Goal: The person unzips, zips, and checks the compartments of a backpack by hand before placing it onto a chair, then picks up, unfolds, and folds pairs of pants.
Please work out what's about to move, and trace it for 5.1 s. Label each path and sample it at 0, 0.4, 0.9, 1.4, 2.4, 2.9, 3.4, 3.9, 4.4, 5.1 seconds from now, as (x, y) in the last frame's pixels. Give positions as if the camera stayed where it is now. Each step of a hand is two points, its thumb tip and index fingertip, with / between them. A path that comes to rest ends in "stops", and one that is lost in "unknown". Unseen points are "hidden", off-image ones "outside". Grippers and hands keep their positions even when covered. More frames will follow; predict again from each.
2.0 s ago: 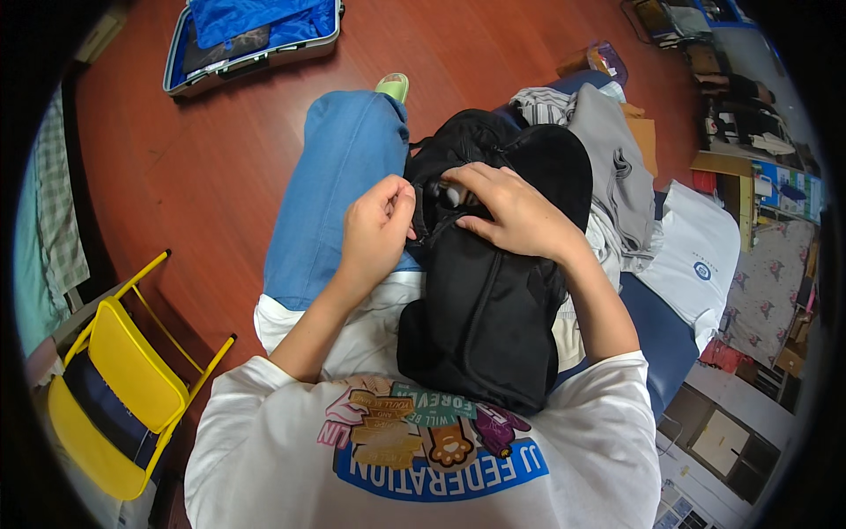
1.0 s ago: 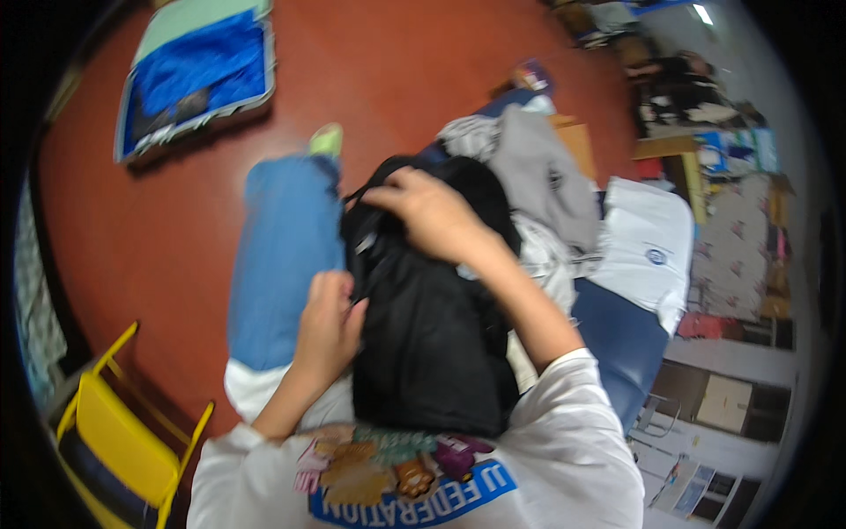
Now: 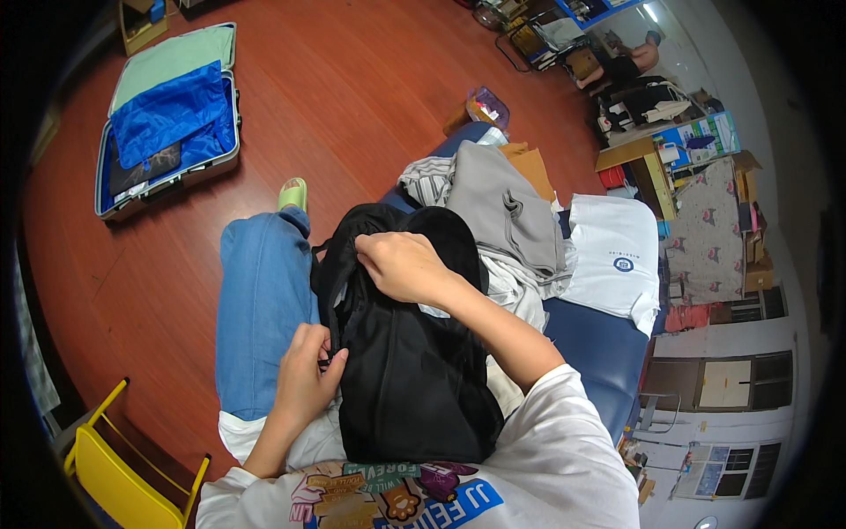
black backpack: (407, 331) (410, 334) (407, 329) (405, 328) (408, 338) (403, 341) (411, 343) (417, 347) (418, 353) (408, 340)
left hand: (340, 352)/(327, 344) (346, 259)/(333, 280) (352, 254)/(342, 275) (349, 246)/(336, 262) (341, 282)/(325, 306) (340, 300)/(337, 307) (339, 297)/(323, 305) (410, 336)/(404, 330) (399, 348)/(385, 341) (410, 333)/(403, 319)
right hand: (366, 259)/(370, 255) (361, 260)/(370, 261) (357, 276)/(356, 273) (339, 366)/(335, 362) (324, 376)/(323, 374) (411, 341)/(407, 337) (441, 356)/(444, 334) (458, 334)/(458, 323) (470, 317)/(492, 282) (424, 303)/(436, 270)

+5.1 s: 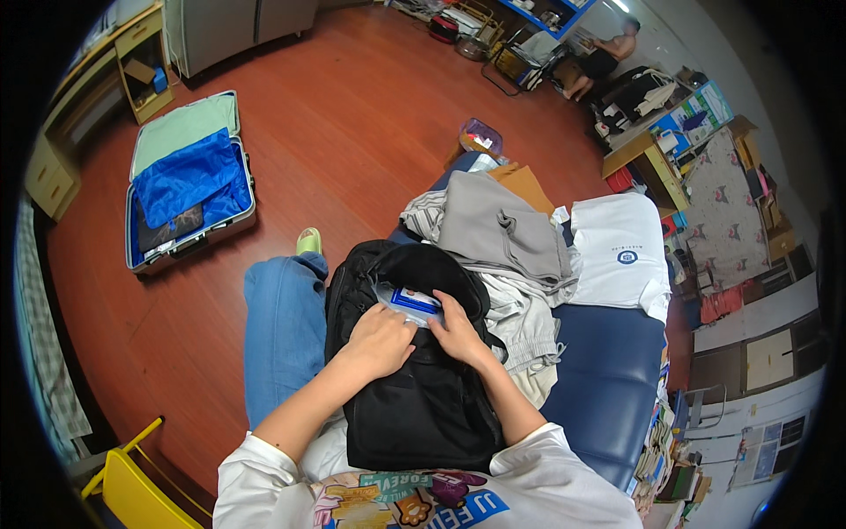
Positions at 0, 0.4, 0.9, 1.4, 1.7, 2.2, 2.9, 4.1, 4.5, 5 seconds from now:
black backpack: (415, 354) (411, 354) (407, 358) (406, 360) (402, 359) (401, 359) (406, 364) (397, 350) (392, 351) (389, 349)
left hand: (413, 346)/(406, 333) (395, 355)/(383, 344) (359, 329)/(365, 317) (362, 317)/(367, 309) (360, 317)/(362, 313) (333, 278)/(338, 269) (344, 286)/(336, 284) (338, 315)/(334, 316) (328, 322)/(326, 325) (329, 324)/(325, 329)
right hand: (429, 321)/(437, 290) (422, 323)/(433, 293) (437, 323)/(449, 292) (463, 262)/(446, 266) (462, 270)/(448, 270) (497, 308)/(488, 317) (480, 319)/(478, 303) (411, 277)/(417, 277) (384, 287)/(377, 295) (395, 255)/(386, 250)

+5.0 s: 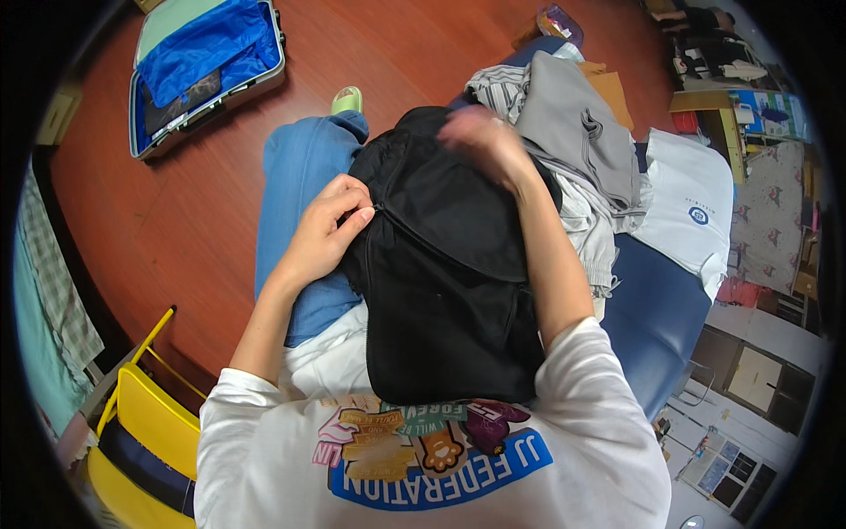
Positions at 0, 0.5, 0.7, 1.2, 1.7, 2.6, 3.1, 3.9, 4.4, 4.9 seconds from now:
black backpack: (449, 257) (448, 253) (449, 253) (460, 253) (470, 251) (459, 266) (471, 272) (485, 271) (497, 273) (481, 271)
left hand: (374, 215)/(369, 219) (377, 210)/(371, 215) (369, 211)/(360, 218) (382, 204)/(370, 210) (379, 205)/(375, 214) (386, 173)/(376, 202) (499, 292)/(518, 270) (508, 246)/(504, 243) (523, 225)/(507, 216) (513, 200)/(483, 202)
right hand: (467, 133)/(455, 124) (540, 101)/(557, 95) (543, 119)/(535, 107) (564, 175)/(560, 170) (389, 213)/(399, 210) (475, 260)/(485, 276) (535, 288)/(540, 302) (545, 211)/(546, 215) (539, 271)/(551, 268) (560, 274)/(565, 280)

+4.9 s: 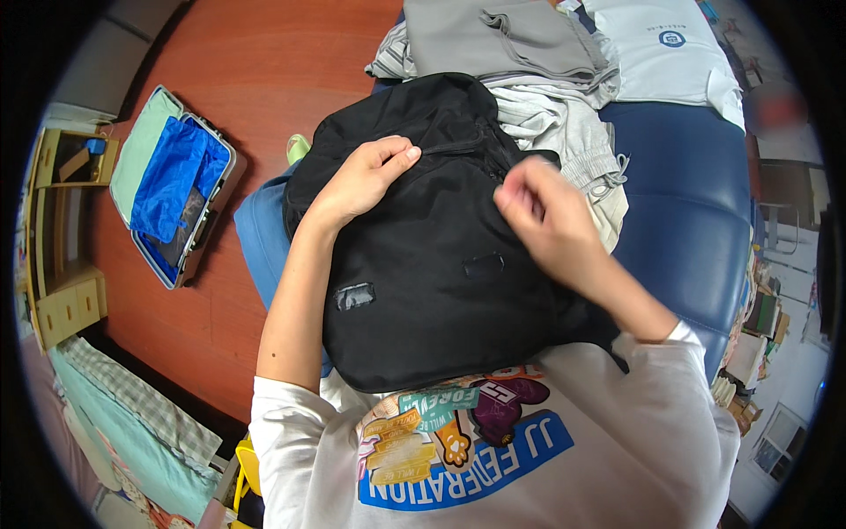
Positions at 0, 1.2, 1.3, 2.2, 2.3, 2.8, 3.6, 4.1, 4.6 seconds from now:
left hand: (420, 152)/(398, 172) (474, 183)/(470, 181) (479, 183)/(479, 183) (463, 187)/(458, 187) (464, 179)/(463, 181) (457, 174)/(462, 182) (448, 168)/(459, 165) (453, 172)/(467, 169) (450, 166)/(464, 166)
right hand: (500, 197)/(516, 199) (473, 200)/(480, 204) (476, 194)/(480, 202) (473, 191)/(480, 197) (458, 215)/(466, 216) (482, 167)/(488, 186) (490, 164)/(496, 187) (488, 170)/(496, 186) (481, 173)/(490, 187)

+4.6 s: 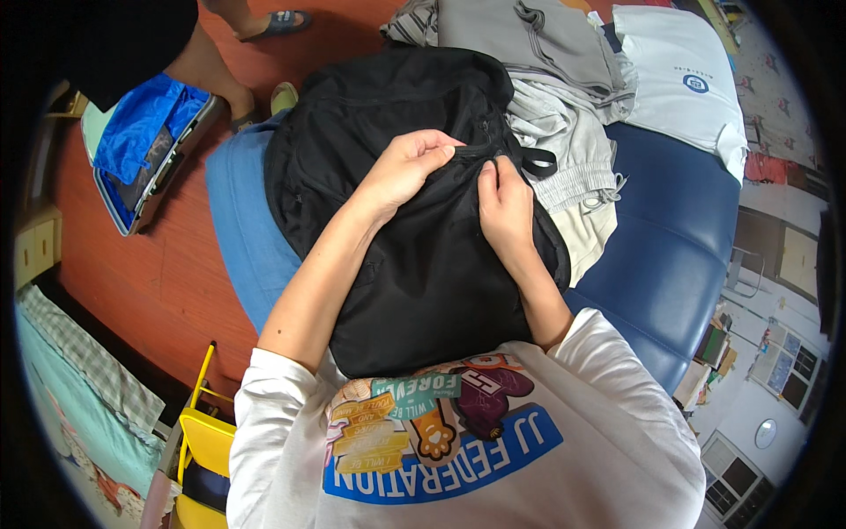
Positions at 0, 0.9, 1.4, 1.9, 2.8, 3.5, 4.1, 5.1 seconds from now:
black backpack: (412, 212) (414, 211) (412, 212) (405, 219) (382, 232) (418, 208) (429, 211) (398, 244)
left hand: (455, 149)/(468, 152) (447, 155)/(458, 160) (451, 143)/(458, 148) (406, 141)/(391, 140) (321, 272)/(331, 264) (223, 69)/(299, 34) (324, 191)/(337, 147) (302, 255)/(310, 236)
right hand: (485, 163)/(488, 178) (478, 165)/(481, 180) (499, 171)/(495, 186) (526, 202)/(505, 194) (442, 238)/(429, 213) (512, 204)/(511, 150) (529, 51)/(516, 64) (490, 190)/(495, 170)

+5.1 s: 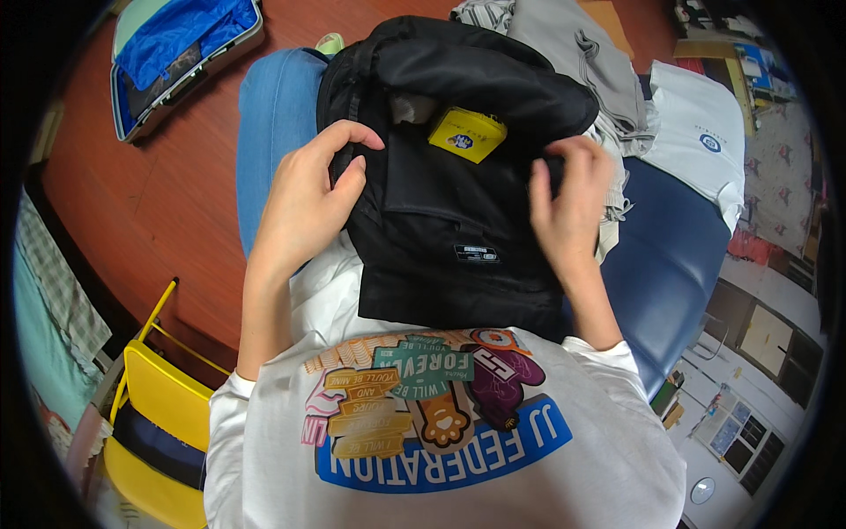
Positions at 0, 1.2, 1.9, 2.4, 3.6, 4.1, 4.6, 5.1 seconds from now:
black backpack: (456, 183) (473, 189) (463, 204) (459, 203) (454, 213) (434, 200) (463, 194) (437, 152)
left hand: (354, 164)/(367, 149) (396, 313)/(412, 283) (391, 333)/(423, 288) (394, 342)/(414, 294) (395, 319)/(398, 309) (344, 50)/(358, 37) (411, 66)/(403, 59) (409, 40)/(407, 47)
right hand: (544, 166)/(556, 149) (552, 132)/(551, 124) (499, 237)/(508, 218) (544, 126)/(541, 117) (571, 178)/(563, 161) (544, 197)/(551, 182) (561, 187)/(560, 184) (573, 180)/(562, 170)

